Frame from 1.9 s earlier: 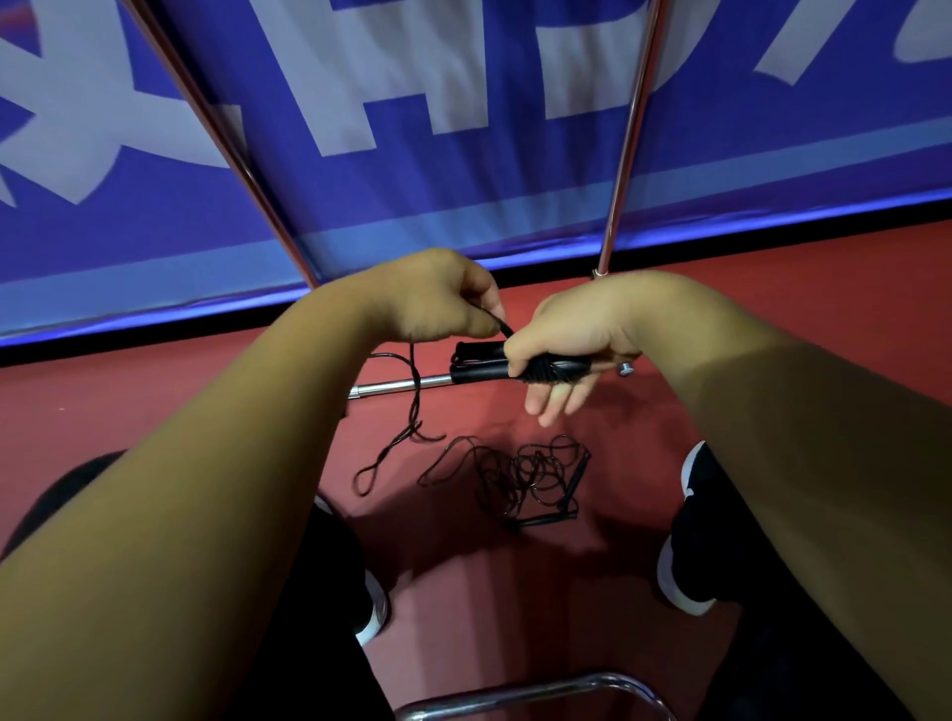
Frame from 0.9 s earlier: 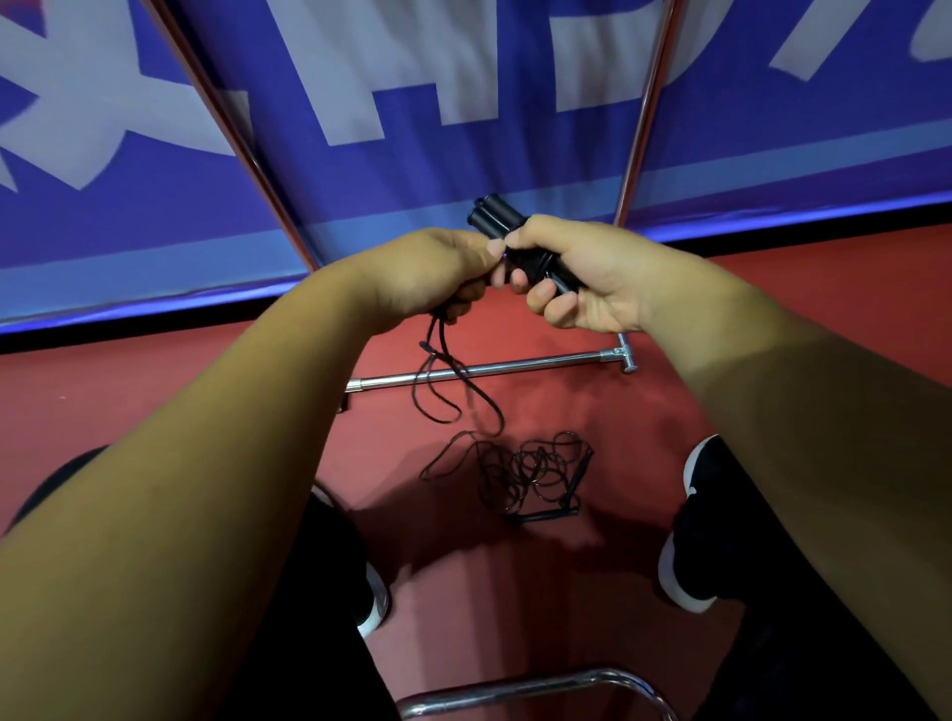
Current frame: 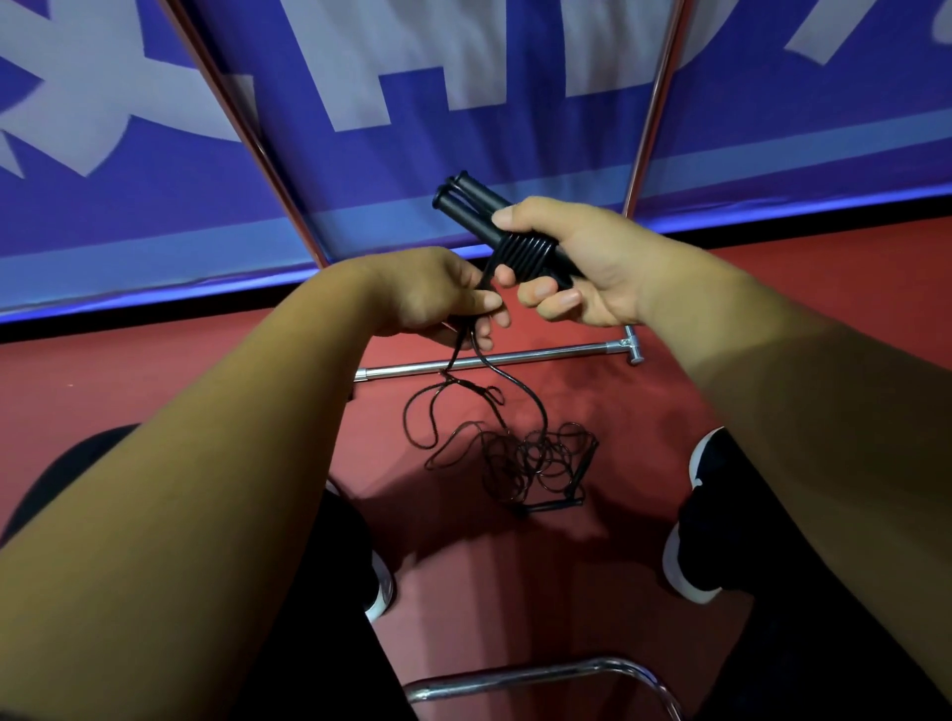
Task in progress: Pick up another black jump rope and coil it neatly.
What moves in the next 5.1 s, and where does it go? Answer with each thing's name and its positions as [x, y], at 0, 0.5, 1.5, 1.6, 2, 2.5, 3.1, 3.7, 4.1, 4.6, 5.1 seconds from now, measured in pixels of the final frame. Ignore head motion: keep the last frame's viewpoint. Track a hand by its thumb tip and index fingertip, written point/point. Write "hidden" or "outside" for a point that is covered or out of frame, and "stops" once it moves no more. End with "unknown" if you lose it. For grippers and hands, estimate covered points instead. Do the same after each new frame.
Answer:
black jump rope: [519, 248] [532, 356] [586, 203] [586, 208] [576, 203] [544, 237] [526, 279] [520, 293] [520, 283] [524, 255] [526, 261]
left hand: [494, 299]/[496, 322] [482, 317]/[496, 303] [464, 330]/[434, 340] [483, 301]/[455, 305] [501, 279]/[503, 278] [568, 332]/[547, 321] [503, 276]/[503, 264] [497, 288]/[497, 281] [507, 231]/[493, 272] [509, 255]/[501, 281] [509, 279]/[499, 319]
right hand: [498, 224]/[505, 247] [505, 360]/[517, 378] [586, 237]/[582, 242] [584, 242]/[581, 249] [577, 234]/[576, 246] [557, 261]/[576, 282] [527, 307]/[552, 281] [520, 321]/[532, 297] [519, 310]/[528, 283] [515, 286]/[517, 288] [502, 220]/[505, 250]

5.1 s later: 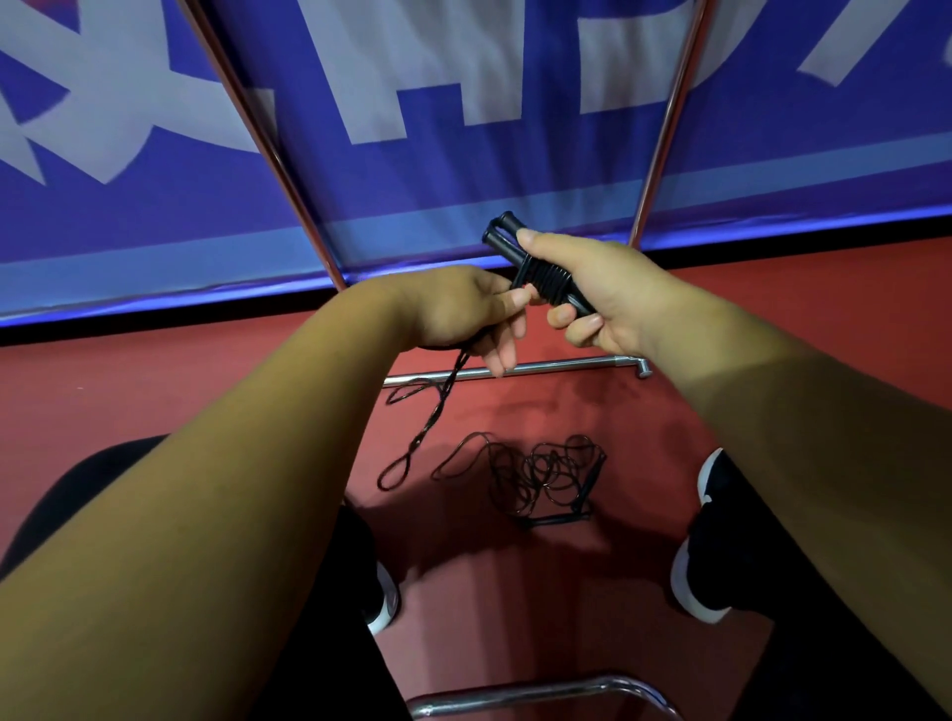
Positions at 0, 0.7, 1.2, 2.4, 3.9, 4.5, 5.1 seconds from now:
black jump rope: [543, 277] [641, 209] [663, 196] [549, 272] [548, 296] [573, 262] [598, 236]
left hand: [526, 294]/[515, 333] [495, 321]/[476, 348] [420, 393]/[415, 371] [522, 307]/[518, 333] [502, 282]/[506, 287] [519, 352]/[497, 365] [495, 381]/[475, 384]
right hand: [521, 236]/[522, 265] [639, 179]/[633, 201] [669, 163]/[655, 192] [523, 243]/[529, 265] [541, 241]/[537, 294] [565, 227]/[558, 255] [596, 192]/[582, 232]

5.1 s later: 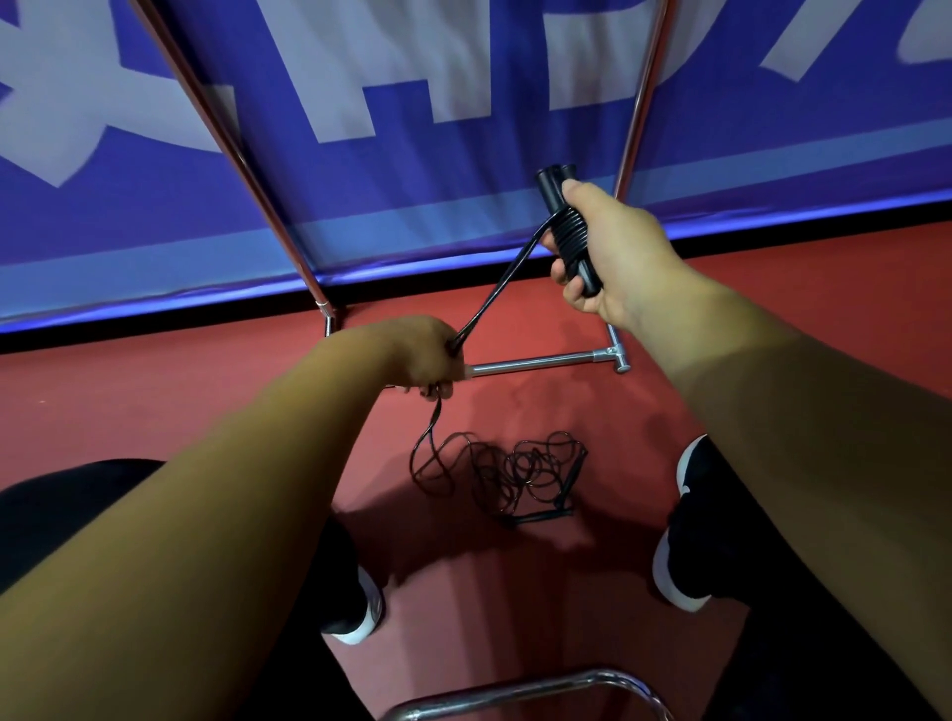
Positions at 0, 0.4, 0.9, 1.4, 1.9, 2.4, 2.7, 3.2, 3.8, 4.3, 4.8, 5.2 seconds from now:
black jump rope: [568, 232] [573, 231] [543, 243] [517, 246] [536, 240] [546, 237] [543, 244] [522, 260] [520, 319] [555, 339] [501, 275] [527, 292]
left hand: [470, 381]/[450, 384] [452, 388]/[444, 364] [438, 383]/[438, 311] [508, 315]/[531, 302] [518, 294]/[545, 290] [474, 209]/[503, 260] [485, 251]/[490, 270] [480, 282]/[472, 283] [466, 287]/[477, 278] [473, 344]/[486, 327] [478, 271]/[452, 305] [467, 207]/[486, 251]
right hand: [564, 188]/[552, 229] [569, 188]/[554, 228] [532, 196]/[526, 229] [508, 220]/[511, 240] [514, 190]/[512, 218] [526, 190]/[531, 220] [522, 194]/[527, 228] [499, 216]/[493, 258] [480, 291]/[467, 341] [522, 321]/[546, 340] [506, 255]/[524, 291] [512, 247]/[513, 281]

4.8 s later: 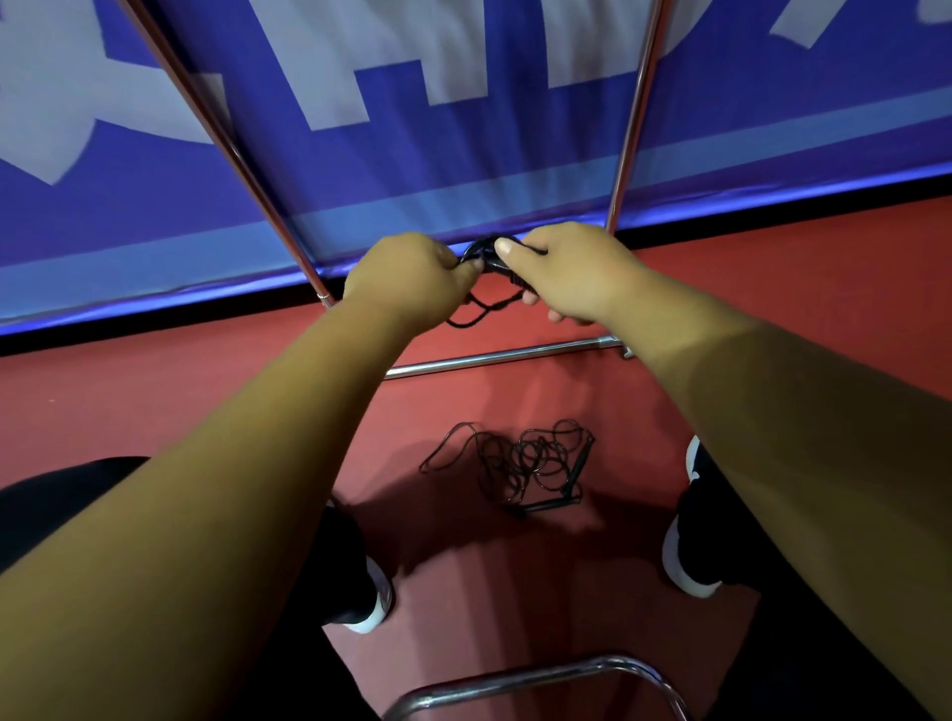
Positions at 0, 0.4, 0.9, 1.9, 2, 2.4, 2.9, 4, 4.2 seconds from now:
black jump rope: [500, 262] [527, 278] [548, 261] [559, 237] [559, 232] [549, 234] [515, 255] [551, 291] [548, 297]
left hand: [476, 258]/[451, 294] [462, 191]/[483, 237] [480, 239]/[493, 281] [475, 208]/[488, 227] [472, 222]/[491, 240] [477, 288]/[475, 308] [451, 278]/[456, 308] [445, 266]/[434, 270] [445, 236]/[426, 254]
right hand: [504, 241]/[524, 278] [510, 232]/[512, 268] [531, 213]/[529, 256] [549, 185]/[537, 239] [553, 182]/[540, 232] [536, 179]/[528, 232] [492, 200]/[479, 261] [539, 245]/[539, 281] [533, 241]/[531, 281]

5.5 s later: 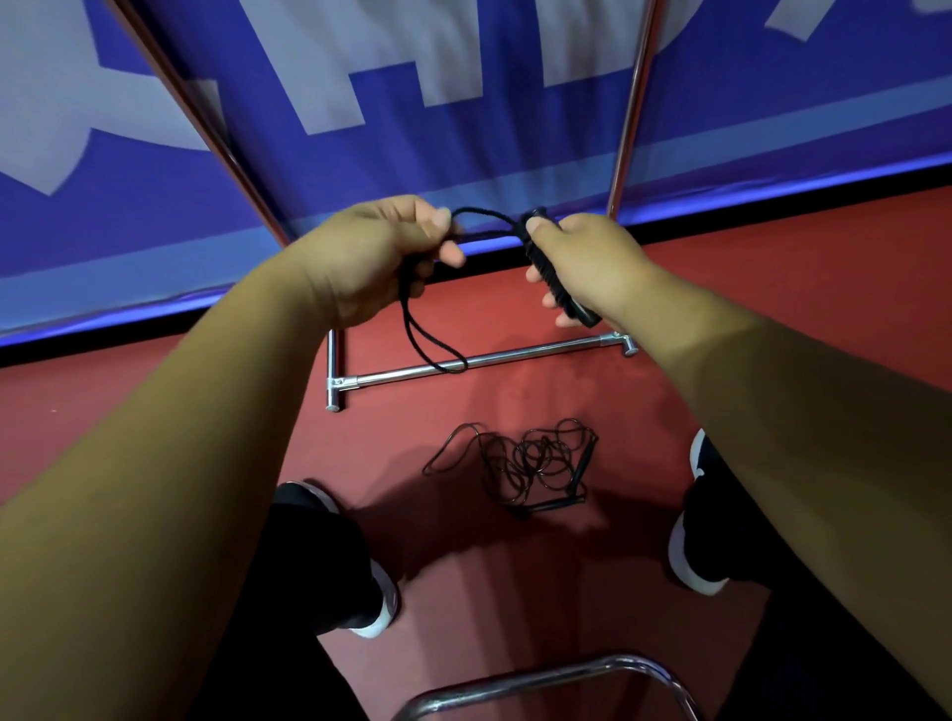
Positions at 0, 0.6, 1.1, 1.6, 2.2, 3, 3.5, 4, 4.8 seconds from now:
black jump rope: [546, 271] [528, 248] [508, 342] [506, 362] [524, 331] [521, 315] [535, 275] [531, 283] [539, 277]
left hand: [445, 221]/[448, 236] [450, 301]/[432, 301] [442, 302]/[463, 301] [476, 285]/[479, 270] [461, 322]/[462, 286] [439, 284]/[446, 278] [457, 218]/[480, 241] [479, 311]/[460, 317] [484, 297]/[487, 310]
right hand: [536, 218]/[534, 254] [506, 191]/[499, 231] unknown

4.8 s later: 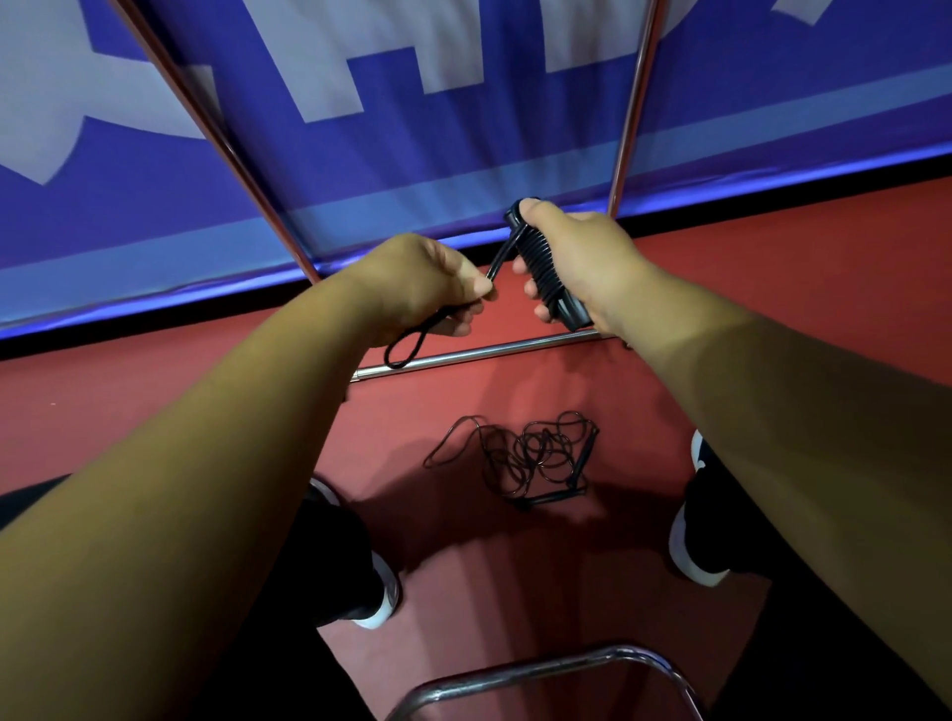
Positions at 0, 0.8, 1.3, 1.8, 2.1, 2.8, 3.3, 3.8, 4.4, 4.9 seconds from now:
black jump rope: [541, 266] [536, 283] [532, 357] [528, 319] [527, 306] [516, 283] [500, 256] [508, 280] [511, 283] [510, 231]
left hand: [485, 287]/[488, 300] [481, 280]/[470, 305] [467, 305]/[487, 295] [457, 272]/[478, 257] [463, 258]/[481, 256] [466, 258]/[474, 249] [467, 242]/[485, 228] [462, 247]/[493, 231] [462, 254]/[466, 241] [476, 220]/[492, 229]
right hand: [524, 204]/[517, 246] [499, 229]/[486, 285] unknown

